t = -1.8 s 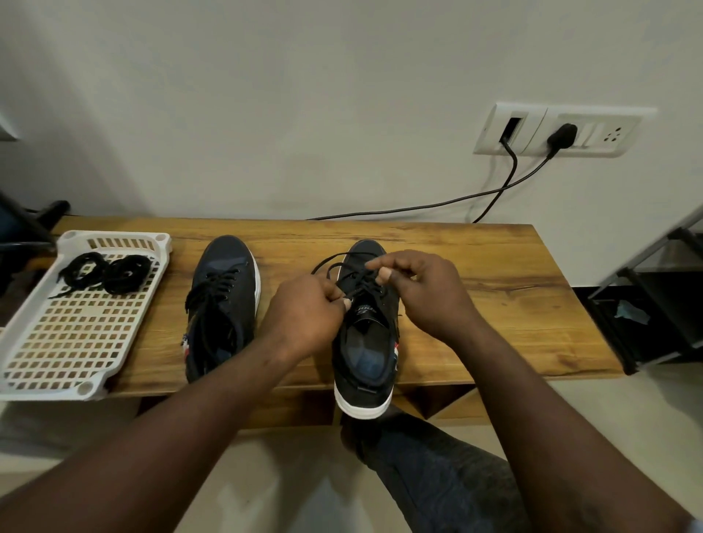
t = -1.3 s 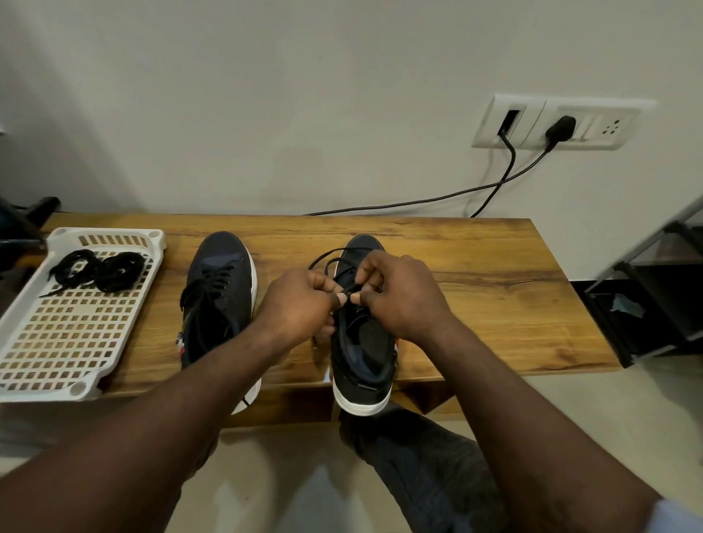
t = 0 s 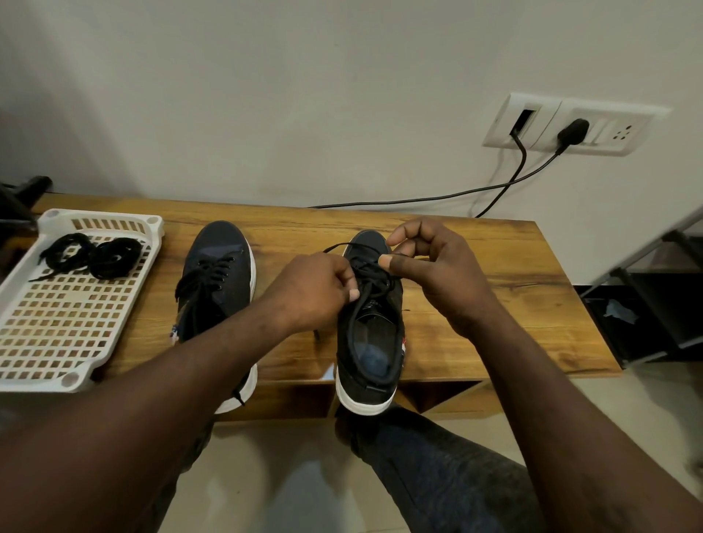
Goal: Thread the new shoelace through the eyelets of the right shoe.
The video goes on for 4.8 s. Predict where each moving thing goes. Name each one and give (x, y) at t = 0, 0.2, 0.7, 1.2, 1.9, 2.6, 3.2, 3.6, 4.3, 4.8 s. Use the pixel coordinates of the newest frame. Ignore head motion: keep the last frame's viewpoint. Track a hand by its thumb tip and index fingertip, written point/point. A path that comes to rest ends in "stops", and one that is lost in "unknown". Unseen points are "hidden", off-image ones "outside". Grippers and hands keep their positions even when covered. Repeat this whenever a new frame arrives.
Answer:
black shoelace: (369, 277) (358, 276) (374, 279) (363, 277) (355, 278) stops
left hand: (358, 290)/(359, 294) (296, 291)/(297, 290) (345, 295)/(340, 298) (352, 296)/(344, 298) (340, 301)/(335, 300) (318, 302)/(312, 304) (344, 299)/(334, 303) (340, 296)/(328, 302) (321, 297)/(309, 303) (343, 296)/(345, 295)
right hand: (385, 260)/(392, 244) (397, 248)/(407, 231) (404, 236)/(412, 217) (383, 250)/(387, 232) (389, 289)/(376, 255) (382, 276)/(391, 286) (386, 279)/(380, 278) (388, 274)/(387, 272) (375, 282)/(370, 278) (360, 295)/(363, 291)

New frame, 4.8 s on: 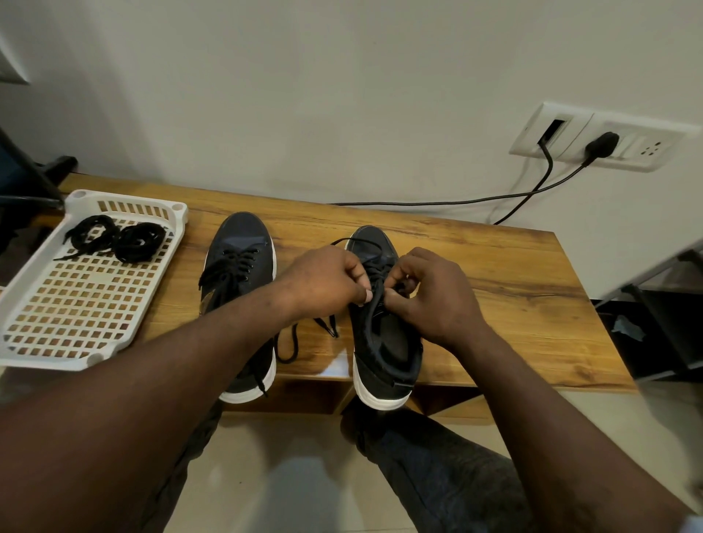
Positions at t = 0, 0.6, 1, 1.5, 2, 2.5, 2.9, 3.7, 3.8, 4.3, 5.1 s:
black shoelace: (375, 277) (374, 278) (374, 278) (373, 279) (368, 277) (377, 272) (391, 270) (407, 269) (398, 278) (390, 268) (384, 268)
left hand: (368, 294)/(370, 294) (359, 302)/(359, 297) (365, 286)/(362, 303) (359, 298)/(349, 308) (349, 282)/(345, 292) (364, 236)/(362, 219) (389, 241)/(392, 233) (415, 250)/(415, 260) (420, 247)/(419, 255) (352, 255)/(356, 263) (356, 255)/(360, 253)
right hand: (384, 295)/(388, 292) (389, 297)/(396, 285) (389, 298)/(394, 283) (393, 295)/(397, 281) (392, 293)/(399, 283) (388, 281)/(399, 274) (415, 244)/(413, 260) (494, 249)/(504, 241) (468, 233)/(465, 229) (469, 216)/(460, 232) (424, 247)/(418, 263)

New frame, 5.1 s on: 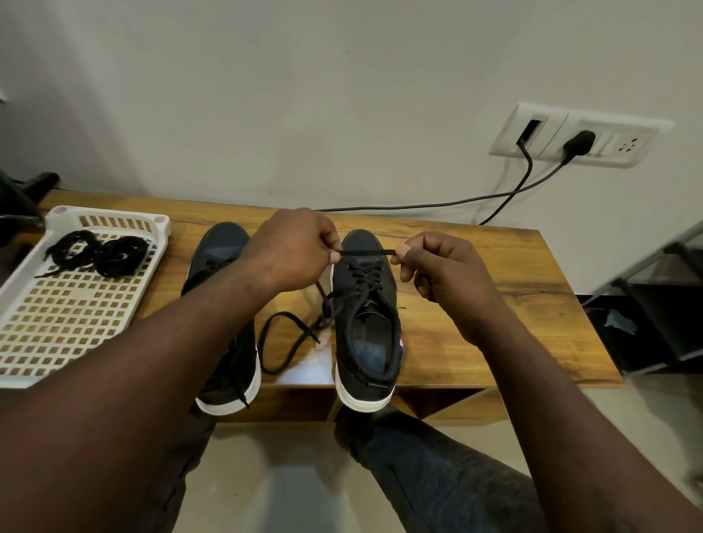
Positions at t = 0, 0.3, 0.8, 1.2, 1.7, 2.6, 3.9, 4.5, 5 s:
black shoelace: (365, 273) (368, 290) (369, 291) (371, 286) (384, 291) (383, 287) (379, 289) (370, 287) (383, 286)
left hand: (337, 260)/(340, 259) (378, 272)/(382, 263) (385, 273)/(382, 273) (372, 265)/(367, 273) (379, 287)/(379, 295) (380, 290)/(377, 302) (376, 285)/(372, 295) (377, 258)/(379, 257) (378, 278)/(389, 259)
right hand: (402, 251)/(397, 267) (387, 259)/(385, 271) (395, 262)/(400, 262) (386, 276)/(394, 276) (403, 302)/(402, 301) (398, 300)/(391, 297) (397, 294)/(382, 286) (398, 288)/(388, 285) (415, 320)/(422, 317)

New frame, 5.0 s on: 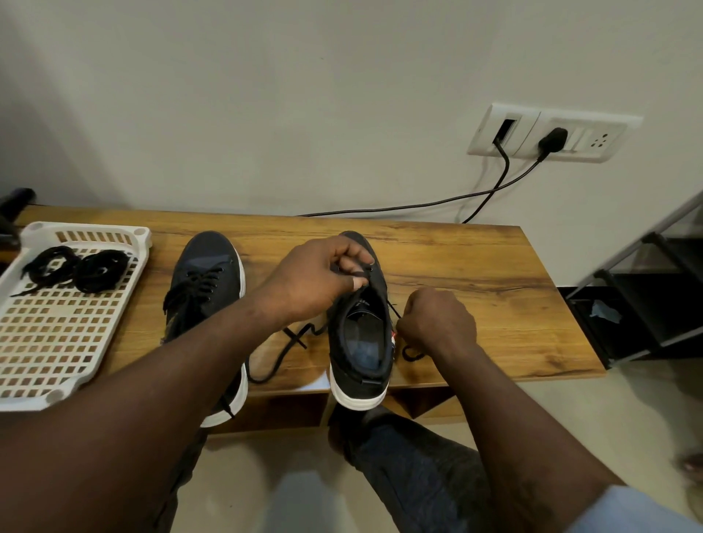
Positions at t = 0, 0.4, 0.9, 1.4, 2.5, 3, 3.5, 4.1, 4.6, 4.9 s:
black sneaker with white sole: (359, 320) (359, 320) (351, 322) (348, 320) (348, 335) stops
black shoelace: (367, 289) (366, 287) (367, 291) (346, 283) (354, 279) (364, 284) (359, 279) (415, 225) (357, 273) (368, 283)
left hand: (361, 281)/(371, 262) (360, 282)/(371, 264) (350, 292)/(365, 271) (338, 295)/(330, 305) (326, 224)/(346, 247) (337, 226)/(361, 242) (318, 82)/(344, 73) (387, 144)/(401, 117) (347, 235)/(372, 248) (371, 261)/(366, 270)
right hand: (401, 320)/(407, 317) (383, 293)/(376, 287) (389, 311)/(386, 290) (376, 289)/(371, 288) (406, 232)/(392, 247) (403, 230)/(387, 241) (446, 139)/(410, 156) (498, 122)/(485, 66) (419, 234)/(417, 214) (404, 252)/(396, 244)

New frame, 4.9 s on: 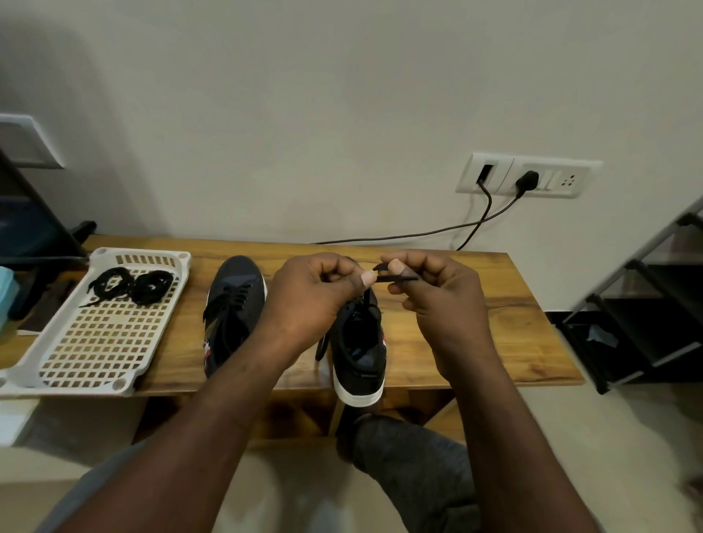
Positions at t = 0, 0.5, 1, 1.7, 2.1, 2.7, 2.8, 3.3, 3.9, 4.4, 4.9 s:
black shoelace: (369, 288) (352, 297) (349, 299) (383, 310) (348, 306) (348, 257) (350, 279) (352, 299) (352, 302) (358, 324) (355, 319)
left hand: (372, 272)/(368, 279) (359, 269)/(360, 271) (355, 266)/(357, 276) (373, 310)/(371, 318) (358, 271)/(362, 280) (287, 228)/(299, 225) (297, 244)/(309, 241) (337, 249)/(355, 248) (316, 246)/(334, 243) (307, 326)/(313, 297) (344, 340)/(338, 313)
right hand: (395, 265)/(389, 260) (372, 276)/(377, 253) (373, 283)/(370, 286) (405, 273)/(403, 264) (370, 284)/(369, 298) (467, 266)/(452, 268) (466, 268)/(452, 272) (364, 297)/(373, 284) (389, 296)/(385, 286) (419, 312)/(422, 293) (369, 331)/(379, 311)

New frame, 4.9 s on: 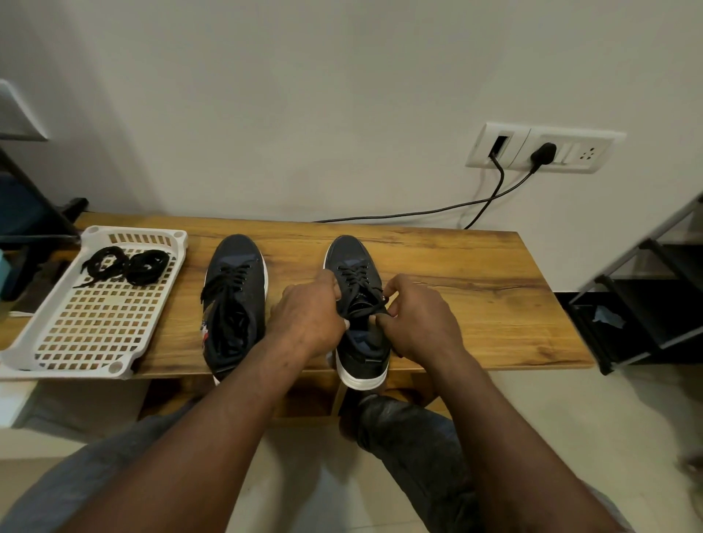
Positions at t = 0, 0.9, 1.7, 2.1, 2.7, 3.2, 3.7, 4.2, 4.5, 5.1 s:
black shoelace: (359, 301) (358, 289) (363, 286) (362, 287) (366, 277) (368, 271) (362, 292) (378, 273) (380, 261) (364, 272)
left hand: (347, 323)/(341, 295) (322, 297)/(326, 275) (341, 288)/(348, 271) (336, 282)/(335, 291) (354, 245)/(372, 252) (357, 243)/(367, 239) (355, 250)/(358, 253) (372, 241)/(371, 239) (381, 247)/(380, 250) (368, 248)/(359, 251)
right hand: (374, 314)/(384, 293) (399, 295)/(412, 277) (387, 282)/(387, 286) (389, 291)/(394, 296) (390, 252)/(383, 254) (394, 246)/(386, 241) (402, 259)/(396, 257) (391, 249)/(392, 240) (383, 253)/(381, 246) (373, 261)/(374, 236)

